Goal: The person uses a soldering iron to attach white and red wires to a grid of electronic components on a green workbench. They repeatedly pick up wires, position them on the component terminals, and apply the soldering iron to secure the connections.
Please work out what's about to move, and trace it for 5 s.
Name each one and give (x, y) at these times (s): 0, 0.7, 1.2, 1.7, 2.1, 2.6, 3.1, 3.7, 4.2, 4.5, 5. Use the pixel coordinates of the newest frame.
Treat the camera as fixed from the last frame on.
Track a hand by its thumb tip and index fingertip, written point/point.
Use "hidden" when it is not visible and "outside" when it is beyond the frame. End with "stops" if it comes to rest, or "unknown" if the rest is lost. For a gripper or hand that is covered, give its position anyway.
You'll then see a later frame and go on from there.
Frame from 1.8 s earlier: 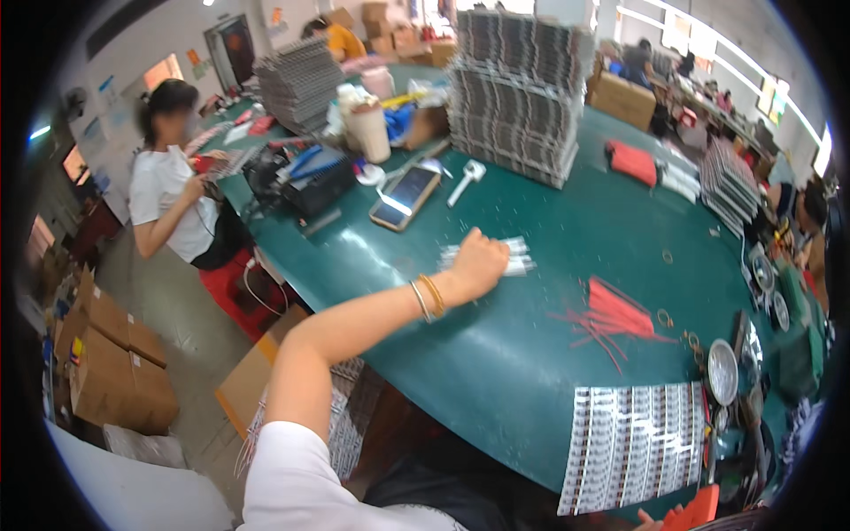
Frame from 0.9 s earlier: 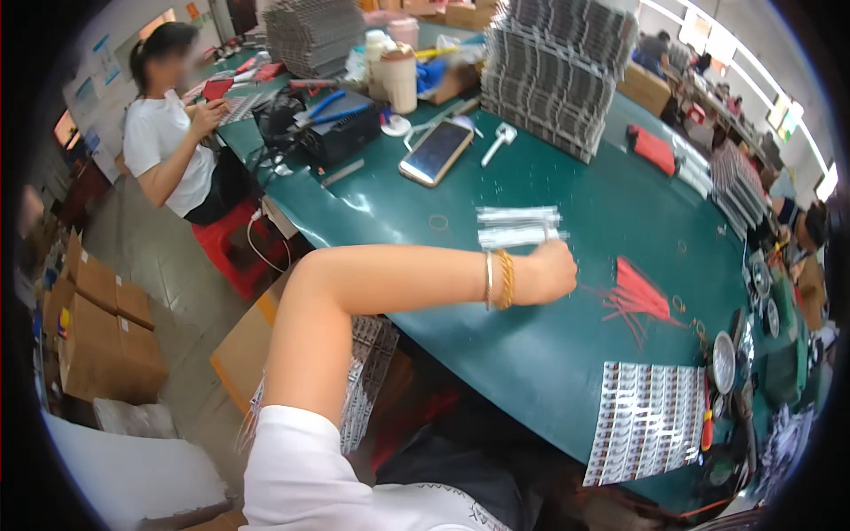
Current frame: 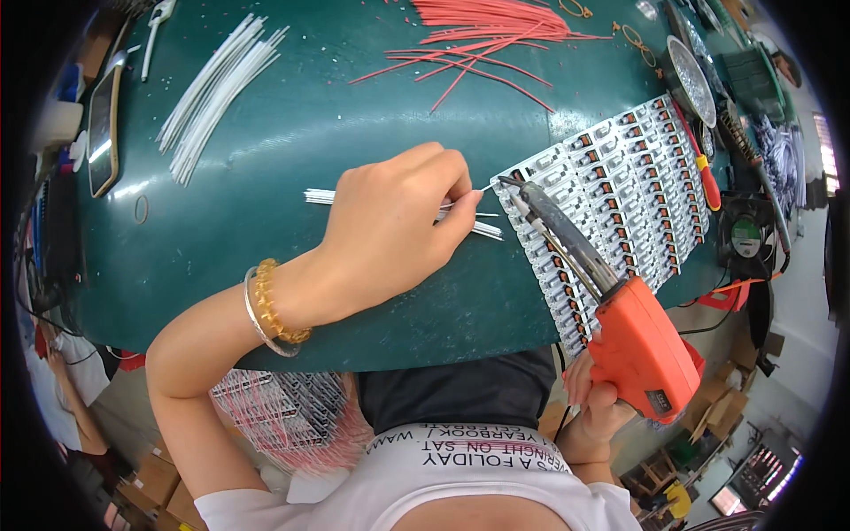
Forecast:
orange soldering gun: (627, 312) (623, 322) (634, 328) (636, 339) (623, 334) (637, 338) (633, 350) (633, 349) (633, 357) (622, 361) (636, 362)
bunch of white wires: (404, 211) (405, 214) (403, 213) (412, 217) (406, 220) (416, 222) (420, 236) (418, 237) (421, 239) (418, 243) (428, 240)
left hand: (462, 196)/(446, 198) (461, 199)/(445, 202) (458, 199)/(442, 201) (468, 213)/(462, 208) (462, 210)/(455, 208) (469, 214)/(470, 208) (473, 226)/(466, 225) (474, 221)/(466, 222) (479, 239)/(480, 234) stops
right hand: (599, 398)/(601, 323) (571, 397)/(577, 384) (581, 406)/(597, 354) (609, 421)/(611, 336) (577, 401)/(588, 390) (608, 413)/(593, 334) (604, 424)/(597, 346) (606, 424)/(596, 345) (605, 428)/(595, 363) (570, 410)/(575, 399) (618, 438)/(606, 360)

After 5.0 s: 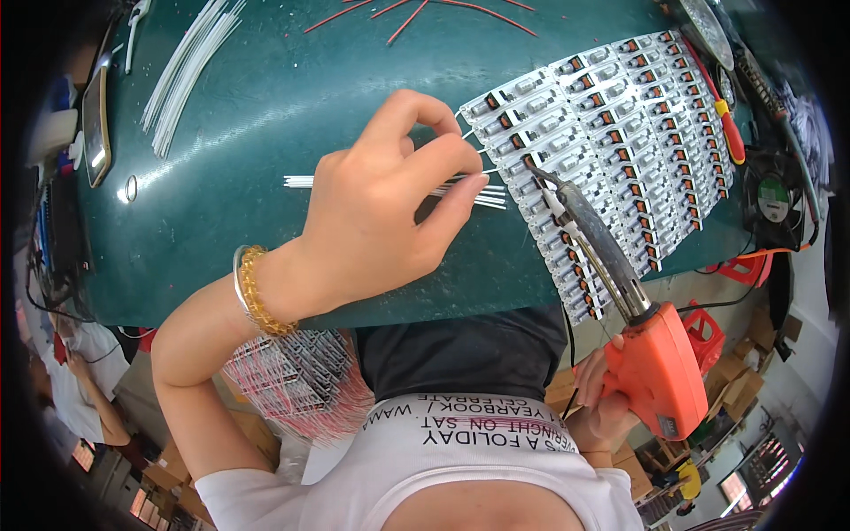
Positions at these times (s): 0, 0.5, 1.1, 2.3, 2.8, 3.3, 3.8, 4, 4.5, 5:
orange soldering gun: (649, 332) (633, 334) (647, 337) (642, 362) (642, 361) (640, 358) (648, 364) (644, 370) (624, 361) (638, 367)
bunch of white wires: (396, 185) (400, 197) (409, 197) (420, 224) (424, 226) (419, 225) (415, 217) (413, 225) (417, 225) (420, 223)
left hand: (455, 181)/(454, 175) (469, 193)/(464, 188) (473, 197)/(470, 190) (482, 225)/(482, 221) (494, 223)/(488, 218) (488, 222)/(480, 219) (469, 218)/(471, 211) (486, 260)/(488, 260) (492, 251)/(493, 249) (495, 248)/(495, 249)
right hand: (623, 421)/(616, 326) (576, 371)/(575, 370) (614, 426)/(616, 333) (612, 435)/(598, 360) (598, 427)/(598, 371) (604, 433)/(611, 348) (618, 432)/(612, 345) (610, 441)/(603, 351) (572, 411)/(575, 409) (611, 442)/(613, 359)

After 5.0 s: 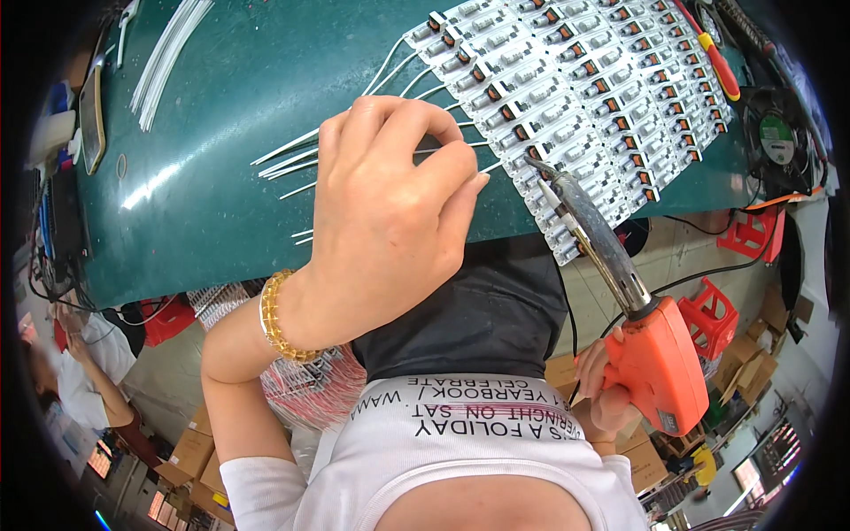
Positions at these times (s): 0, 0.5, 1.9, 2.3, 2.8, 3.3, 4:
orange soldering gun: (647, 325) (634, 334) (672, 319) (648, 353) (637, 343) (654, 357) (644, 357)
small bunch of white wires: hidden hidden (222, 33) (426, 256) (427, 257) (429, 255) (447, 254)
left hand: (459, 180)/(456, 177) (467, 204)/(469, 198) (211, 42)/(209, 48) (446, 249)/(443, 256) (445, 250)/(437, 256) (448, 244)/(449, 250) (469, 239)/(467, 245)
right hand: (619, 415)/(617, 319) (581, 380)/(575, 376) (632, 392)/(639, 312) (598, 403)/(604, 356) (577, 383)/(582, 382) (602, 429)/(611, 345) (580, 390)/(584, 378)

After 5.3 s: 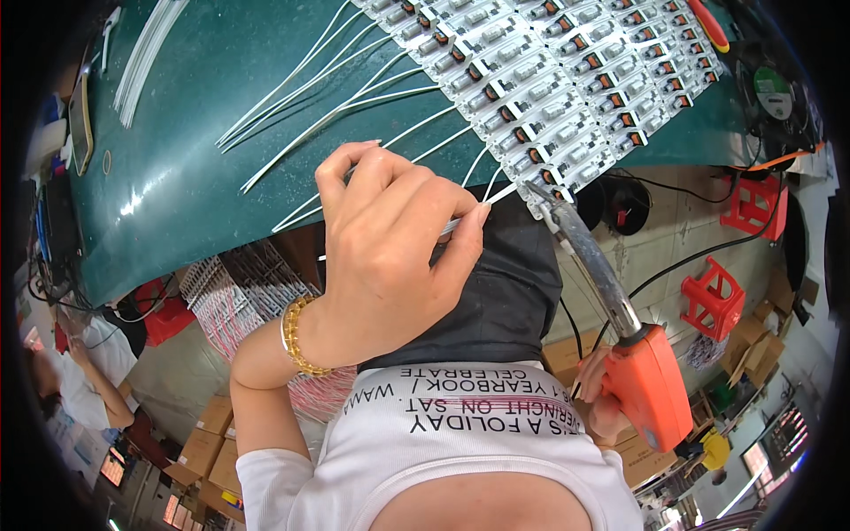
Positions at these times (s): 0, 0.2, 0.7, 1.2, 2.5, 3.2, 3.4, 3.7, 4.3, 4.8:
orange soldering gun: (637, 349) (645, 349) (649, 358) (637, 358) (701, 242) (704, 217) (714, 212) (715, 221) (724, 227) (656, 167)
small bunch of white wires: (441, 231) (443, 232) (446, 244) (448, 244) (421, 241) stops
bunch of red wires: hidden hidden hidden hidden outside hidden hidden outside outside (282, 88)
left hand: (464, 209)/(459, 216) (464, 209)/(459, 216) (475, 226)/(471, 222) (476, 226)/(470, 225) outside unknown
right hand: (591, 410)/(589, 401) (576, 403)/(592, 400) (588, 392)/(588, 385) (583, 416)/(588, 378) (660, 333)/(666, 236) (676, 288)/(672, 221) (682, 294)/(675, 212) (681, 301)/(677, 220) (683, 312)/(682, 220) (612, 314)/(607, 238)

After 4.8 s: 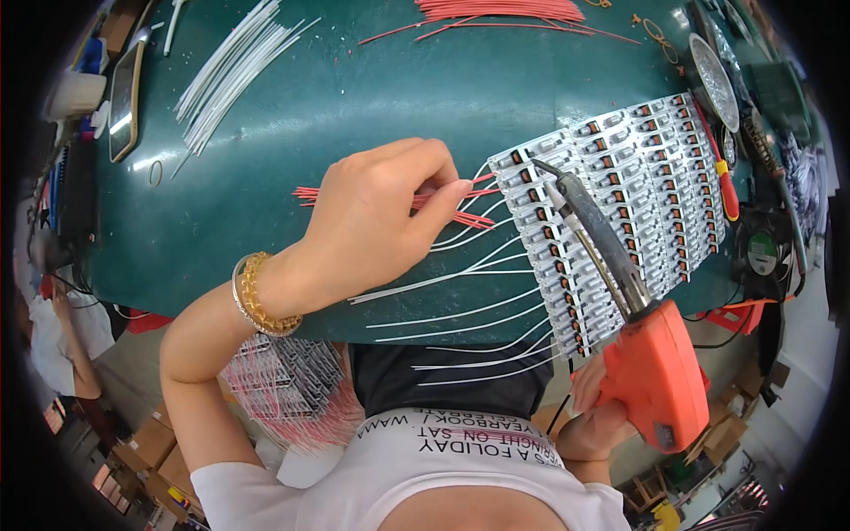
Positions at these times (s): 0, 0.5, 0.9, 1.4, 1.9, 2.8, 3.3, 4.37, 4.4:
orange soldering gun: (648, 329) (631, 325) (633, 329) (644, 339) (635, 342) (637, 341) (633, 354) (639, 364) (637, 365)
bunch of red wires: (396, 203) (395, 206) (397, 206) (404, 210) (406, 210) (410, 211) (417, 226) (421, 238) (422, 238)
left hand: (458, 188)/(439, 189) (457, 190)/(439, 195) (456, 193)/(440, 196) (459, 194)/(455, 190) (463, 202)/(454, 200) (461, 200)/(455, 200) (473, 220)/(467, 217) (477, 234)/(473, 231) (476, 232)/(471, 230)
right hand: (596, 421)/(601, 368) (582, 385)/(578, 374) (596, 415)/(606, 349) (610, 424)/(612, 339) (581, 405)/(591, 370) (603, 424)/(605, 336) (593, 428)/(602, 374) (596, 438)/(607, 364) (593, 439)/(603, 369)

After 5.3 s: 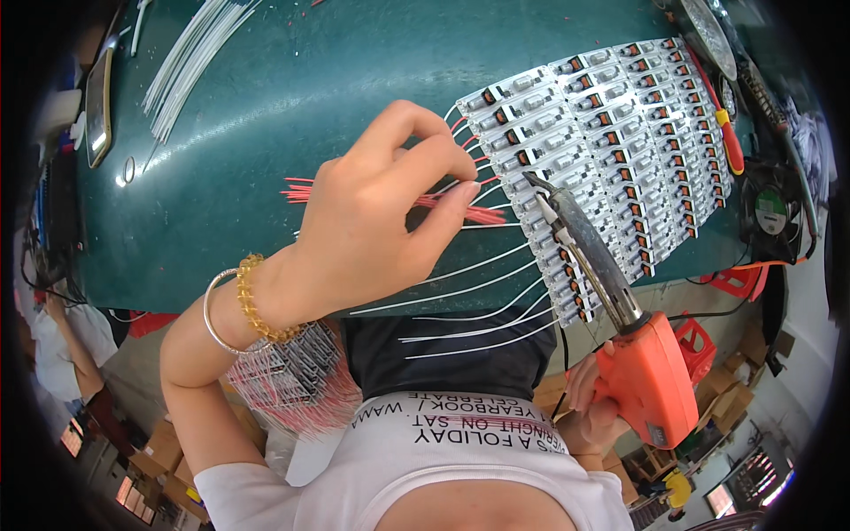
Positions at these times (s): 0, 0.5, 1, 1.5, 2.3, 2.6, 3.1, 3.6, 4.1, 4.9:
orange soldering gun: (640, 339) (640, 348) (630, 346) (639, 350) (626, 351) (635, 355) (642, 363) (622, 331) (633, 353) (639, 374)
bunch of red wires: (396, 199) (404, 214) (403, 214) (407, 213) (412, 226) (416, 225) (422, 220) (425, 210) (427, 211) (449, 238)
left hand: (455, 186)/(454, 180) (464, 208)/(459, 202) (465, 202)/(458, 196) (468, 199)/(459, 194) (478, 218)/(470, 215) (479, 216)/(472, 212) (472, 214)/(480, 199) (475, 194)/(468, 191) (477, 195)/(470, 192) (497, 235)/(485, 231)
right hand: (584, 396)/(585, 363) (598, 434)/(606, 340) (610, 388)/(587, 396) (596, 431)/(601, 338) (586, 397)/(572, 401) (589, 435)/(608, 348) (613, 438)/(613, 354) (570, 378)/(569, 368) (565, 389)/(564, 381) (593, 444)/(596, 361)

